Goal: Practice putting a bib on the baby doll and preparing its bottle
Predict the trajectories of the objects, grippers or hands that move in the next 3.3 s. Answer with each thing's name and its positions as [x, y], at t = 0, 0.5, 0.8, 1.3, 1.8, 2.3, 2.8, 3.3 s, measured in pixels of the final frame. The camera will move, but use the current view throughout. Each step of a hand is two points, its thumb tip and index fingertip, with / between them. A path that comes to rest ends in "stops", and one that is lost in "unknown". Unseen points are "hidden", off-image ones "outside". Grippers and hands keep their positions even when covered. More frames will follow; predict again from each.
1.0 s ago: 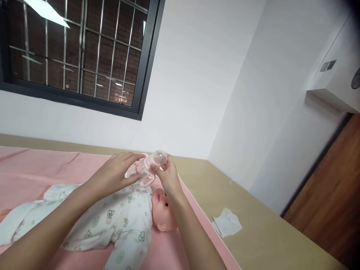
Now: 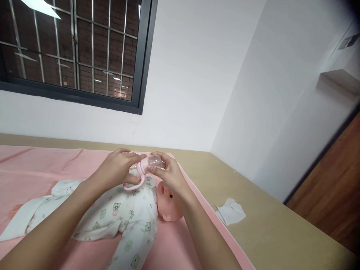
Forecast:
baby bottle with pink handles: [138, 169] [138, 167] [138, 166] [127, 158] [106, 154] [98, 163] [96, 163] [95, 164]
clear bottle cap: [155, 161] [157, 158] [156, 158] [181, 155] [178, 176] stops
left hand: [130, 173]/[146, 160] [137, 171]/[148, 158] [137, 170]/[146, 157] [127, 162]/[132, 152] [108, 156]/[108, 145] [97, 166]/[97, 158] unknown
right hand: [145, 168]/[150, 156] [148, 164]/[154, 152] [147, 162]/[153, 151] [177, 155]/[181, 149] [176, 175]/[181, 168] [177, 172]/[184, 168] stops

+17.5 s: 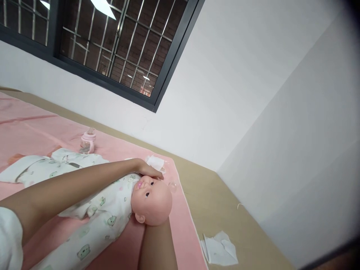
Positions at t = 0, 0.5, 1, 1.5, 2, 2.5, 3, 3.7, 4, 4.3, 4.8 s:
white tissue bib: [156, 163] [156, 163] [156, 163] [156, 163] [150, 159] [150, 160] [101, 169] [108, 173] [118, 185] [122, 190] [127, 195]

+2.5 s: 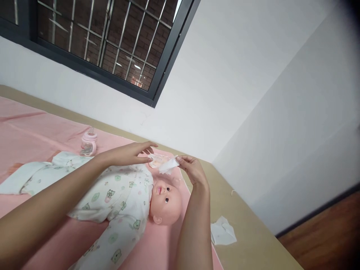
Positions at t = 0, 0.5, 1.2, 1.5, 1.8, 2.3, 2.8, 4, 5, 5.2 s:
white tissue bib: [169, 165] [154, 194] [147, 189] [148, 196] [149, 198] [155, 203] [153, 202] [155, 191] [158, 198] [157, 193]
left hand: [152, 159]/[157, 147] [147, 187]/[155, 180] [152, 178]/[148, 176] [152, 187]/[154, 186] [154, 189]/[155, 189] [156, 191]/[152, 189] [152, 188]/[151, 187] [154, 178]/[155, 182] [152, 184]/[150, 184] [152, 180]/[149, 181]
right hand: [176, 159]/[175, 159] [169, 178]/[170, 175] [176, 159]/[173, 157] [170, 168]/[167, 167] [167, 173]/[164, 172] stops

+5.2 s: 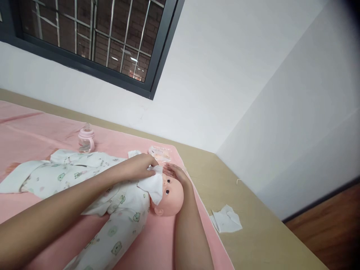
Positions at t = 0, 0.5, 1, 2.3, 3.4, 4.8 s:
white tissue bib: [153, 185] [148, 192] [147, 194] [151, 182] [145, 156] [173, 168]
left hand: [151, 172]/[148, 174] [147, 180]/[146, 176] [152, 182]/[149, 181] [153, 170]/[156, 173] [150, 147]/[155, 149] unknown
right hand: [169, 165]/[167, 164] [168, 165]/[167, 165] [168, 165]/[167, 165] [168, 164]/[167, 164] [155, 151]/[151, 141] [180, 163]/[174, 162]

